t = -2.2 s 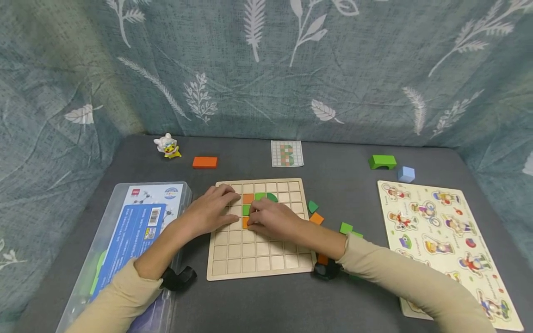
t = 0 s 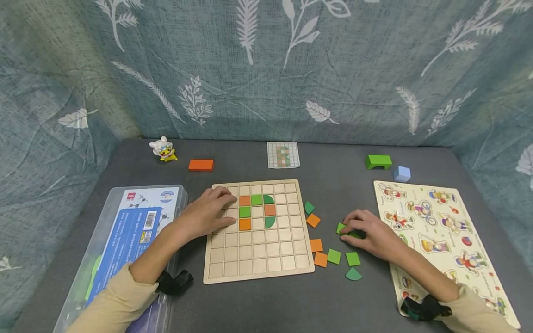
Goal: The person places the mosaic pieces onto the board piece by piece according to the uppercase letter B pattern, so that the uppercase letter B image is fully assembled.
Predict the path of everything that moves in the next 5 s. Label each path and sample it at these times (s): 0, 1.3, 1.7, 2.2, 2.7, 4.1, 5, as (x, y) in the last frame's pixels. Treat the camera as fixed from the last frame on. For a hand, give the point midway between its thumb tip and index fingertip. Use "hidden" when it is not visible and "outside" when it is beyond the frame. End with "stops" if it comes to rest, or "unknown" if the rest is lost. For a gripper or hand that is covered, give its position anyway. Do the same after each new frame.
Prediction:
light green square tile: (342, 229) (307, 226) (267, 224) (259, 223) stops
right hand: (330, 236) (294, 228) (256, 227) (248, 226) (247, 227) (299, 236) (308, 245)

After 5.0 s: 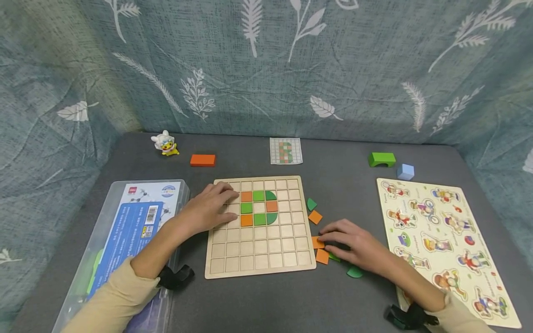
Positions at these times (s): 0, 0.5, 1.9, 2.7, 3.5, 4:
orange square tile: (318, 242) (317, 240) (262, 232) stops
right hand: (310, 242) (307, 244) (252, 233) (248, 235) (279, 247) (312, 264)

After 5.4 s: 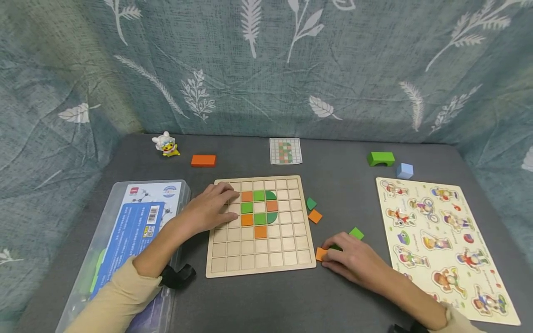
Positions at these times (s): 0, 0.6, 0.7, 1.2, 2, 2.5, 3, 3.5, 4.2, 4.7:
orange square tile: (321, 254) (267, 248) (253, 248) (245, 247) stops
right hand: (310, 261) (259, 250) (245, 250) (235, 248) (236, 249) (289, 227) (305, 223) (304, 225) stops

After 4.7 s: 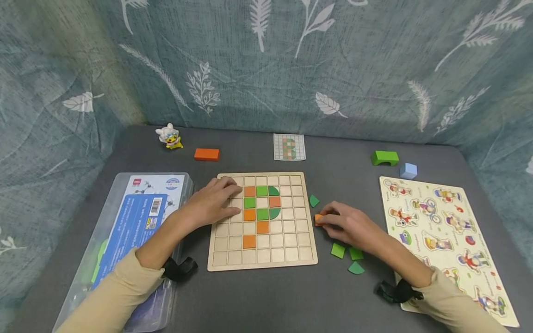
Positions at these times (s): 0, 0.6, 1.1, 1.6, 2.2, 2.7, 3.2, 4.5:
orange square tile: (320, 219) (269, 256) (263, 255) stops
right hand: (307, 224) (260, 259) (252, 259) (252, 259) (253, 259) (296, 202) (302, 197) (302, 200)

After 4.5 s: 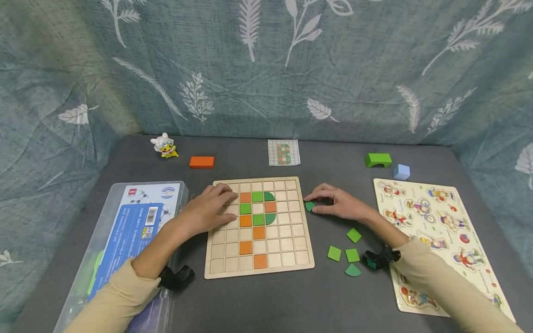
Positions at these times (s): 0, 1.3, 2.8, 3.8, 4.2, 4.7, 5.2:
dark green quarter-circle tile: (310, 205) (271, 231) stops
dark green quarter-circle tile: (352, 271) (352, 271) (352, 271) (352, 271) (351, 270) (345, 275) (339, 273)
right hand: (297, 204) (260, 229) (259, 234) (337, 266) (339, 276) (335, 278) (329, 276)

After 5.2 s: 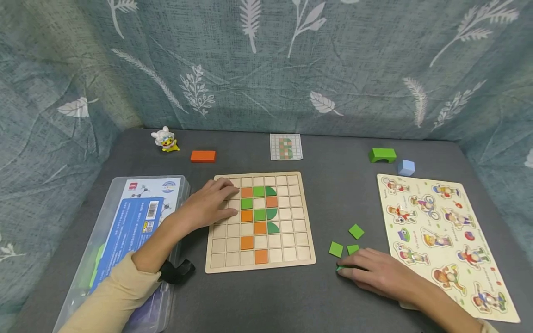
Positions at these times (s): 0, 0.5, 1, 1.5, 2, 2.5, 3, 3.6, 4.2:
dark green quarter-circle tile: (341, 269) (291, 260) (276, 254) stops
right hand: (330, 272) (278, 265) (264, 258) (263, 259) (264, 258) (283, 245) (344, 225) (343, 227) (342, 229)

